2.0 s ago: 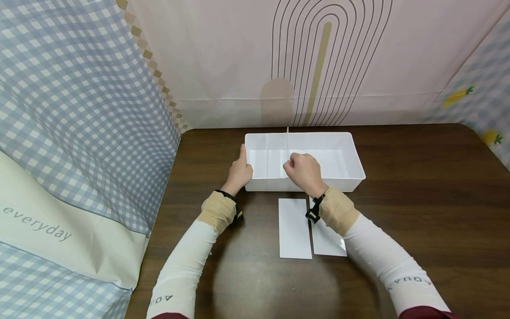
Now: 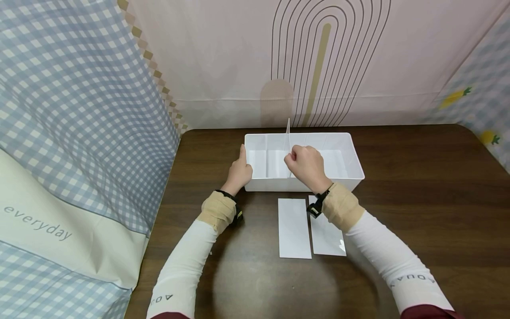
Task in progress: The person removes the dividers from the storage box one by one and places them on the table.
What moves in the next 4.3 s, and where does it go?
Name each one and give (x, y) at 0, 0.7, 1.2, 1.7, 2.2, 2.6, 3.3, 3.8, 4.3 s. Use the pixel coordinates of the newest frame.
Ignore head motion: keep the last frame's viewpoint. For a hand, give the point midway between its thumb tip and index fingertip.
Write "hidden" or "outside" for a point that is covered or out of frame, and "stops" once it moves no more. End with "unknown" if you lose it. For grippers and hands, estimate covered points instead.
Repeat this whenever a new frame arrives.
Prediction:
white plastic divider: (288, 143) (287, 139) (287, 137) (289, 138) (292, 140) (296, 143) (301, 147) (305, 152) (311, 156)
right hand: (296, 159) (297, 156) (297, 155) (301, 157) (304, 159) (309, 163) (315, 167) (320, 171) (326, 175)

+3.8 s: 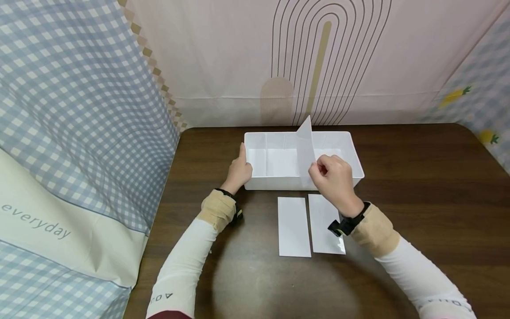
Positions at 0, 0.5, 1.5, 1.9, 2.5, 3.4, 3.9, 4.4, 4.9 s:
white plastic divider: (305, 151) (311, 155) (322, 163) (327, 170) (336, 177) (343, 185) (346, 190) (349, 195) (352, 200)
right hand: (320, 169) (326, 174) (339, 184) (344, 191) (352, 199) (359, 207) (363, 212) (367, 217) (370, 222)

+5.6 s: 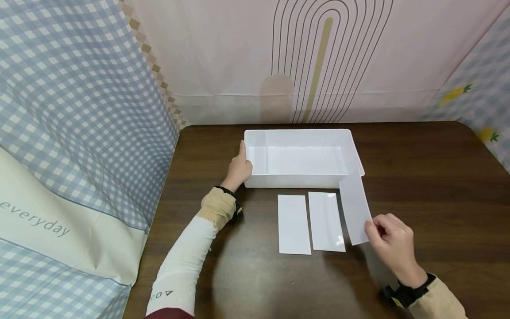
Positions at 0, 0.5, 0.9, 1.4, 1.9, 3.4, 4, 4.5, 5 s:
white plastic divider: (355, 206) (357, 212) (357, 214) (357, 216) stops
right hand: (373, 227) (374, 232) (372, 232) (373, 233) (372, 234) (382, 237) (382, 239) stops

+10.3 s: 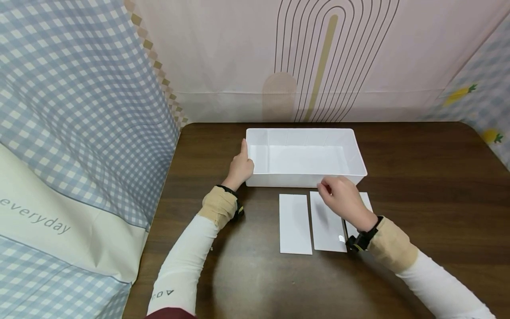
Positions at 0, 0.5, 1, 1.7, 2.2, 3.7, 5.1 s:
right hand: (323, 189) (314, 186) (311, 183) (298, 180) (292, 178) (278, 169) (270, 168)

